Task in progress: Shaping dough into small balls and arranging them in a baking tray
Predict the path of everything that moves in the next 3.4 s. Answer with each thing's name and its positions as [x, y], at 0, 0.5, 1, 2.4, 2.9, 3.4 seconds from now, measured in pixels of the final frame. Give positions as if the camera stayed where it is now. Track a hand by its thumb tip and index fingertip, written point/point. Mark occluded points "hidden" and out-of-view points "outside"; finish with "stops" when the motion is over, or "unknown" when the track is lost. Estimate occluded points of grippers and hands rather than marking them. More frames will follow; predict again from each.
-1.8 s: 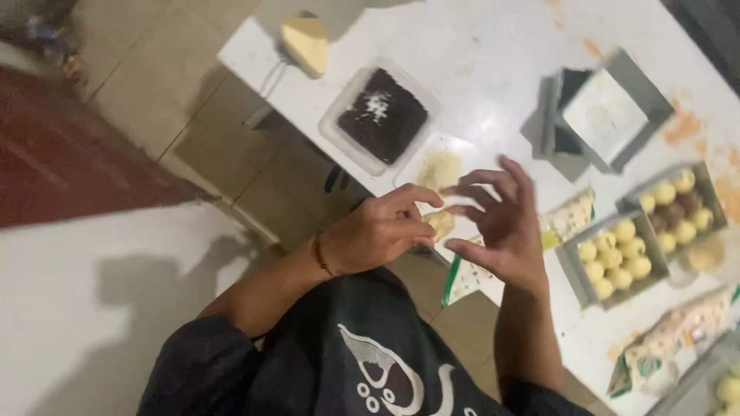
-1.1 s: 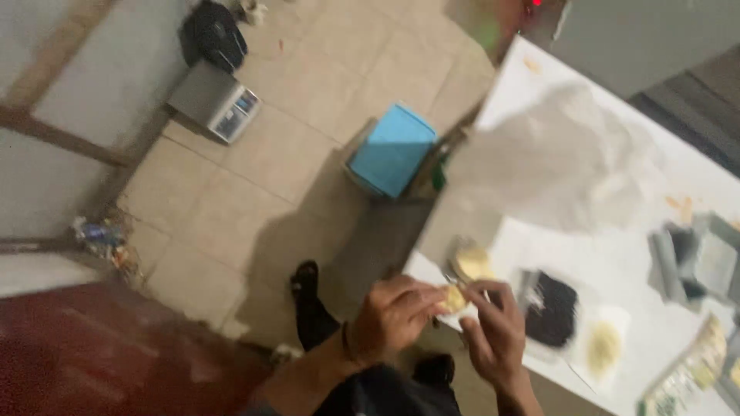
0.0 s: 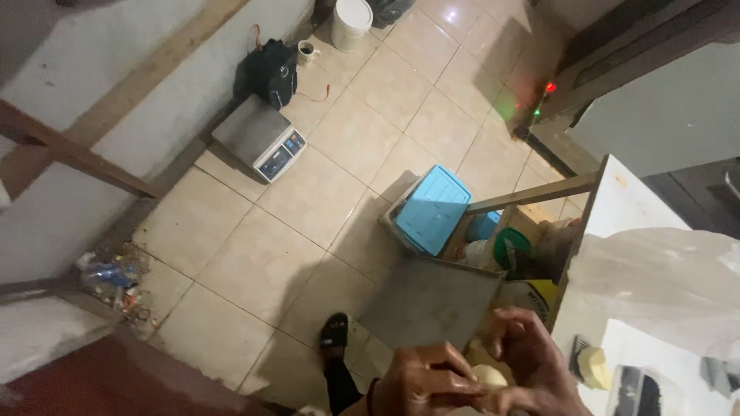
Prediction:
pale yellow dough ball: [488, 379] [504, 352] [544, 378] outside outside outside
left hand: [485, 402]/[491, 391] [500, 363]/[501, 357] [545, 393]/[542, 384] outside outside outside
right hand: [502, 400]/[496, 317] [538, 357]/[500, 315] [576, 354]/[527, 322] outside/[615, 403] [642, 408]/[595, 399] [625, 396]/[574, 380]

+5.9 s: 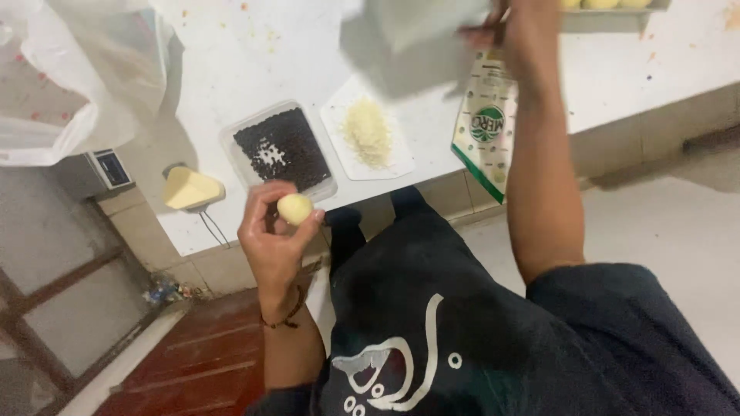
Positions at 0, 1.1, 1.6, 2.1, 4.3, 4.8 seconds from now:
pale yellow dough ball: [295, 209] [422, 80] [440, 82] [437, 82] stops
square metal baking tin: [425, 18] [451, 68] [448, 68] [440, 67] [435, 83] [435, 83]
left hand: [325, 209]/[293, 193] [421, 94]/[420, 72] [423, 94]/[445, 68] [436, 96]/[431, 85] [362, 174]/[357, 169] [372, 170]/[370, 162]
right hand: outside [497, 100]/[498, 121] [496, 101]/[500, 113] [492, 104]/[493, 114] outside outside

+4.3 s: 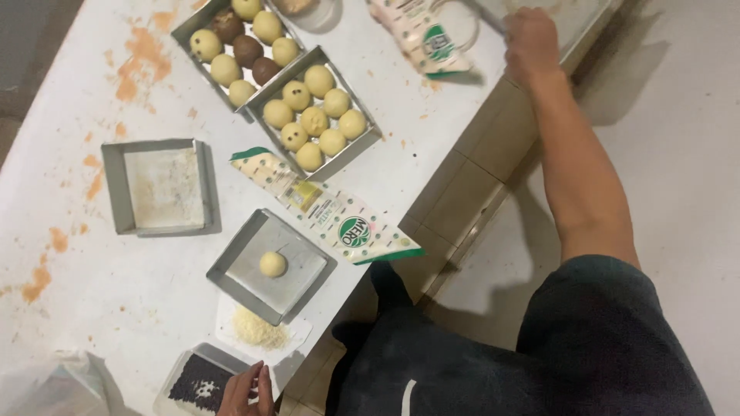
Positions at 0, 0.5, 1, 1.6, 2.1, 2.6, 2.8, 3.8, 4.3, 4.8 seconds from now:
pale yellow dough ball: hidden hidden outside [303, 338] outside outside outside outside outside [376, 369]
left hand: [266, 369]/[264, 364] [279, 352]/[276, 345] [279, 367]/[272, 361] [314, 353]/[294, 334] outside outside outside outside outside outside/[352, 362]
right hand: [515, 36]/[514, 35] outside/[498, 1] outside [323, 357]/[308, 310] outside outside outside outside outside/[303, 401] [376, 354]/[372, 343]

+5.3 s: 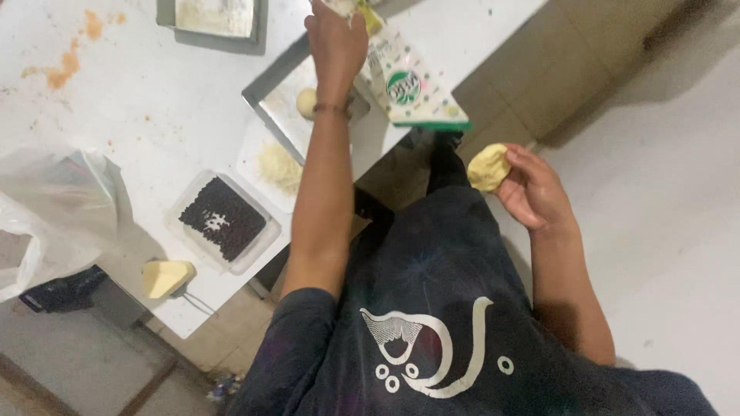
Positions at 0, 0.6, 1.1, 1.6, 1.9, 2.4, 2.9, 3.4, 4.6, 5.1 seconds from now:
pale yellow dough ball: [489, 168] outside outside outside outside outside outside outside [373, 128] [345, 153]
green-edged piping bag with yellow label: [386, 55] [391, 34] [479, 50] [489, 36] [492, 27] [491, 21] [472, 18] [439, 61] [399, 107] [399, 107]
left hand: [356, 16]/[314, 3] outside [504, 17]/[468, 28] [506, 16]/[472, 31] [506, 13]/[473, 26] [499, 17]/[472, 28] [487, 1]/outside [472, 38]/[445, 3] [351, 145]/[349, 136] [319, 177]/[317, 170]
right hand: [509, 153]/[499, 149] outside outside outside outside outside outside outside [388, 111]/[375, 61] [367, 133]/[358, 101]

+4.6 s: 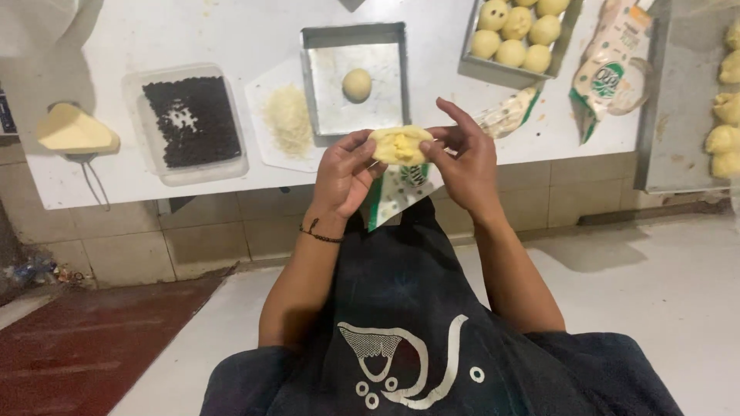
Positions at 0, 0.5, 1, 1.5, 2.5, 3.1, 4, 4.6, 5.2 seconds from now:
pale yellow dough ball: [400, 146] [357, 145] [354, 154] [358, 184] [325, 180] [309, 173] [340, 263] [372, 213] [370, 218]
left hand: [370, 144]/[373, 134] [319, 147]/[320, 140] [341, 174]/[343, 151] [346, 183]/[343, 170] [307, 197]/[305, 191] [311, 189]/[310, 184] [330, 268]/[330, 260] [365, 227]/[367, 222] [362, 223]/[365, 224]
right hand: [425, 143]/[445, 97] [390, 144]/[400, 113] [359, 175]/[381, 143] [371, 186]/[385, 148] [367, 197]/[417, 44] [327, 194]/[317, 155] [339, 274]/[344, 146] [421, 182]/[371, 155] [412, 174]/[348, 164]

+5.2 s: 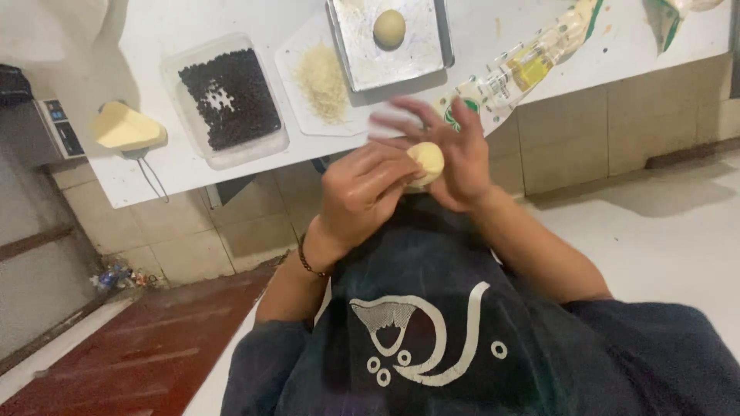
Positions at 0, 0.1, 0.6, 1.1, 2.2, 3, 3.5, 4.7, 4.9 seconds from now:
pale yellow dough ball: [424, 163] [431, 155] [424, 166] [408, 166] [366, 59] [368, 73] stops
left hand: [417, 168]/[421, 169] [420, 165]/[425, 160] [409, 170]/[415, 172] [401, 169]/[403, 172] [297, 189]/[290, 181] [292, 188]/[285, 180] [297, 184]/[292, 176] [591, 96]/[585, 81] [589, 106]/[579, 93]
right hand: [465, 106]/[392, 110] [472, 98]/[400, 93] [444, 103]/[374, 133] [424, 138]/[381, 152] [366, 85]/[341, 9] [370, 88]/[370, 64] [370, 76]/[372, 71] outside outside

